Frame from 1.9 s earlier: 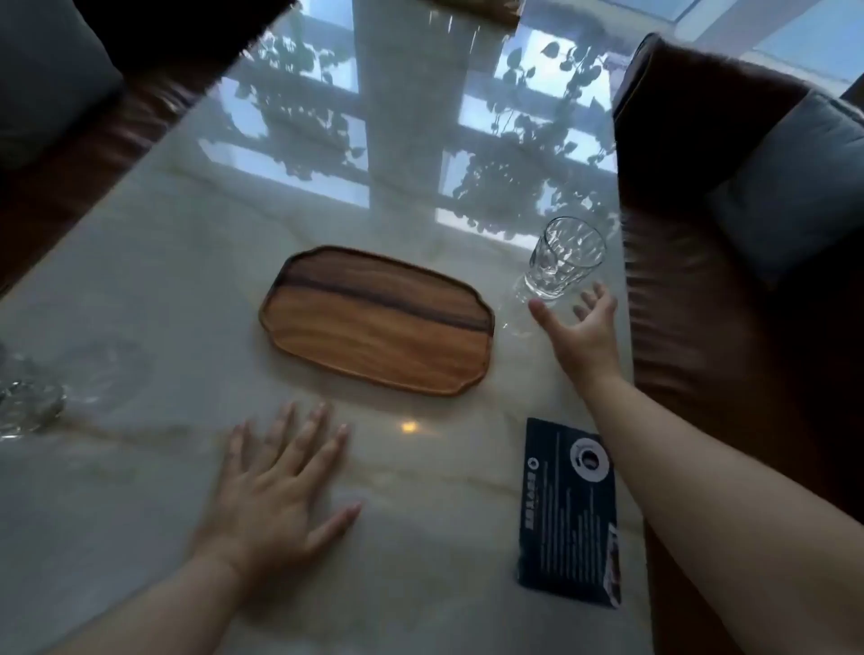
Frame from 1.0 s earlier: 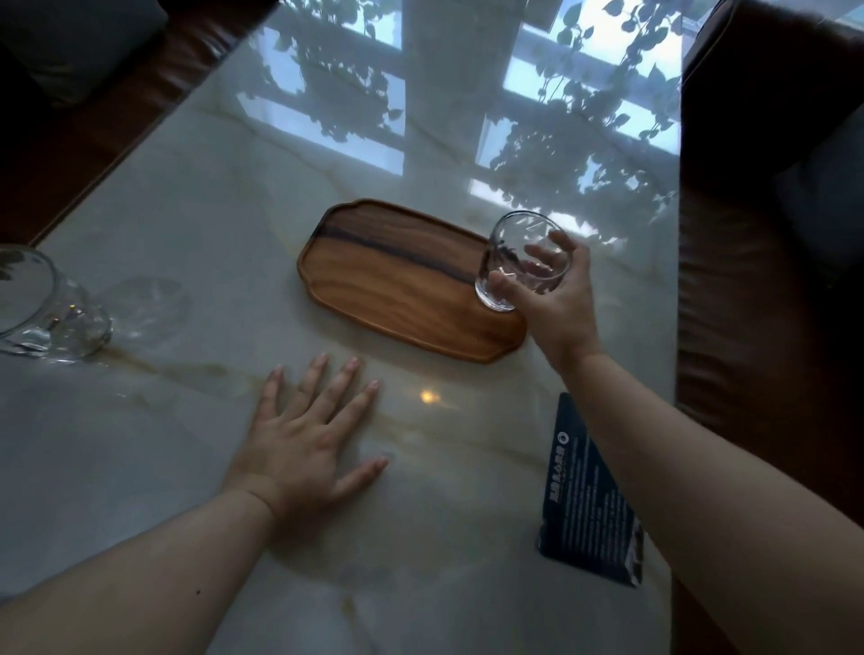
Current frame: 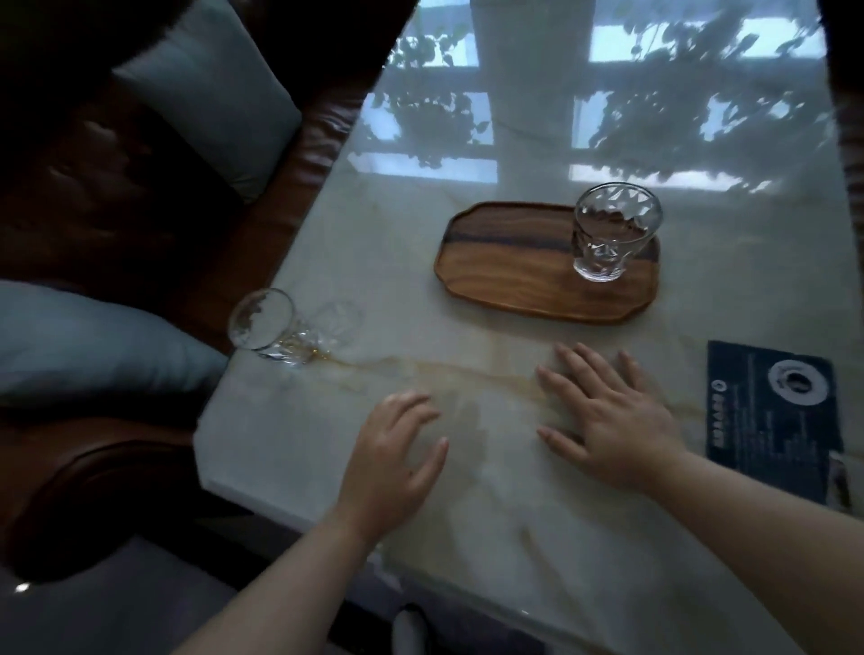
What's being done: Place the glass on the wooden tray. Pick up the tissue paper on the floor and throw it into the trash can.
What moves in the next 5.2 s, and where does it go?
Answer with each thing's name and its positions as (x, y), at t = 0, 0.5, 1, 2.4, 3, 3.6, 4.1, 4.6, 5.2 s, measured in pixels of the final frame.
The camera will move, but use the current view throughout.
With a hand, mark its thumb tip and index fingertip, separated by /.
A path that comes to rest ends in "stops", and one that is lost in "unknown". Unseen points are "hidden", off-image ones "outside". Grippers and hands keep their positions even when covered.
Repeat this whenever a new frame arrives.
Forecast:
clear drinking glass: (274, 328) (274, 328) (298, 314) (499, 234) (499, 234) (499, 234) (499, 234) (499, 234) hidden
left hand: (444, 438)/(437, 415) (313, 341)/(206, 324) (332, 315)/(256, 282) (520, 275)/(452, 209) (449, 453)/(422, 347) outside outside outside outside/(166, 618)
right hand: (541, 425)/(546, 371) (538, 427)/(541, 372) (537, 425)/(541, 370) (536, 423)/(542, 367) (508, 454)/(515, 334) outside outside outside outside/(255, 650)

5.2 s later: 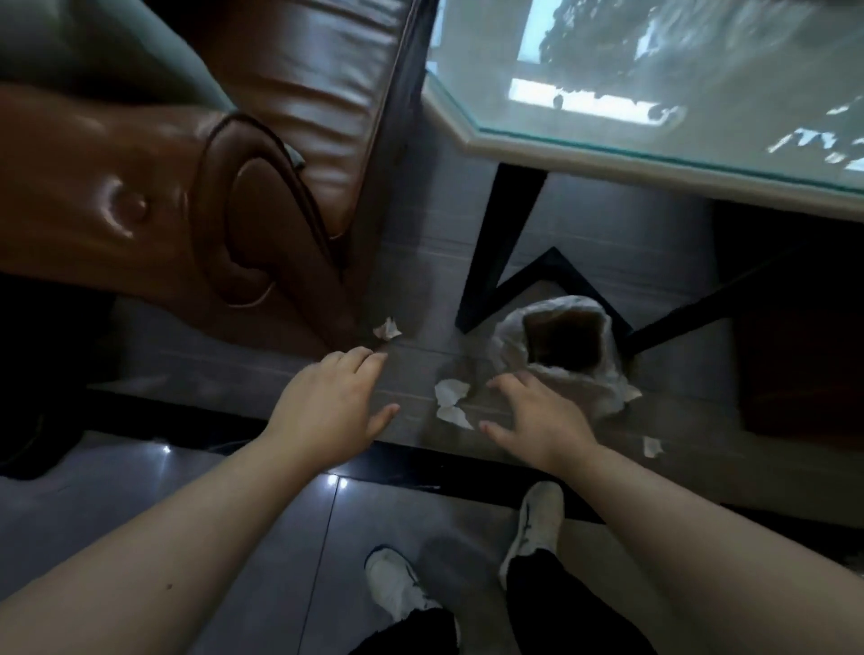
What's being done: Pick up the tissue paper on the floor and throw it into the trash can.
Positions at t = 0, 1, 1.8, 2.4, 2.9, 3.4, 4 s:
small crumpled white tissue: (387, 330) (387, 330) (409, 366) hidden hidden hidden hidden
rounded white tissue piece: (451, 392) (451, 392) (451, 392) (448, 403) (440, 389) (431, 370) (564, 350)
long pointed white tissue piece: (455, 416) (455, 416) (455, 416) (455, 416) (463, 442) (457, 439) (519, 361)
left hand: (395, 407)/(381, 357) (398, 351)/(390, 326) (403, 367)/(400, 368) (432, 423)/(432, 419) (447, 435)/(445, 433) (447, 426)/(447, 422) (507, 365)/(502, 360)
right hand: (480, 419)/(487, 382) (438, 380)/(441, 366) (444, 391)/(443, 372) (451, 408)/(450, 388) (445, 385)/(447, 385) (439, 364)/(439, 362) (565, 352)/(569, 348)

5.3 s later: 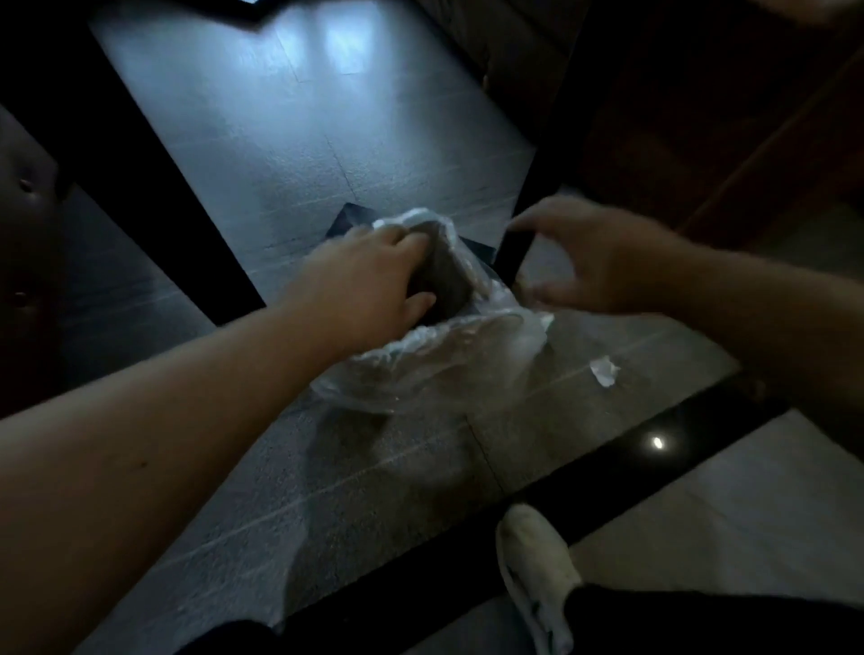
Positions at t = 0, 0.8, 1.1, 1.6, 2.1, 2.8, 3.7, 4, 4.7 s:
small white tissue scrap: (605, 370) (605, 370) (614, 379) (587, 363) (583, 329) hidden hidden hidden hidden
crumpled white tissue piece: (544, 321) (544, 321) (544, 321) (544, 321) (544, 321) (538, 341) (506, 259) (432, 277) hidden
yellow wrapper: hidden (490, 319) (490, 319) (490, 319) (497, 319) (562, 374) (449, 271) (385, 277) (432, 303)
left hand: (437, 296)/(428, 237) (634, 350)/(613, 333) (570, 367)/(553, 356) (535, 326)/(517, 307) (509, 336)/(500, 315) (566, 374)/(558, 353) (460, 295)/(444, 240) (401, 301)/(374, 248) (452, 314)/(409, 238)
right hand: (525, 290)/(506, 219) (620, 343)/(617, 320) (612, 373)/(612, 359) (590, 362)/(589, 360) (577, 327)/(577, 326) (545, 342)/(539, 338) (503, 271)/(507, 261) (429, 290)/(430, 264) (456, 308)/(444, 235)

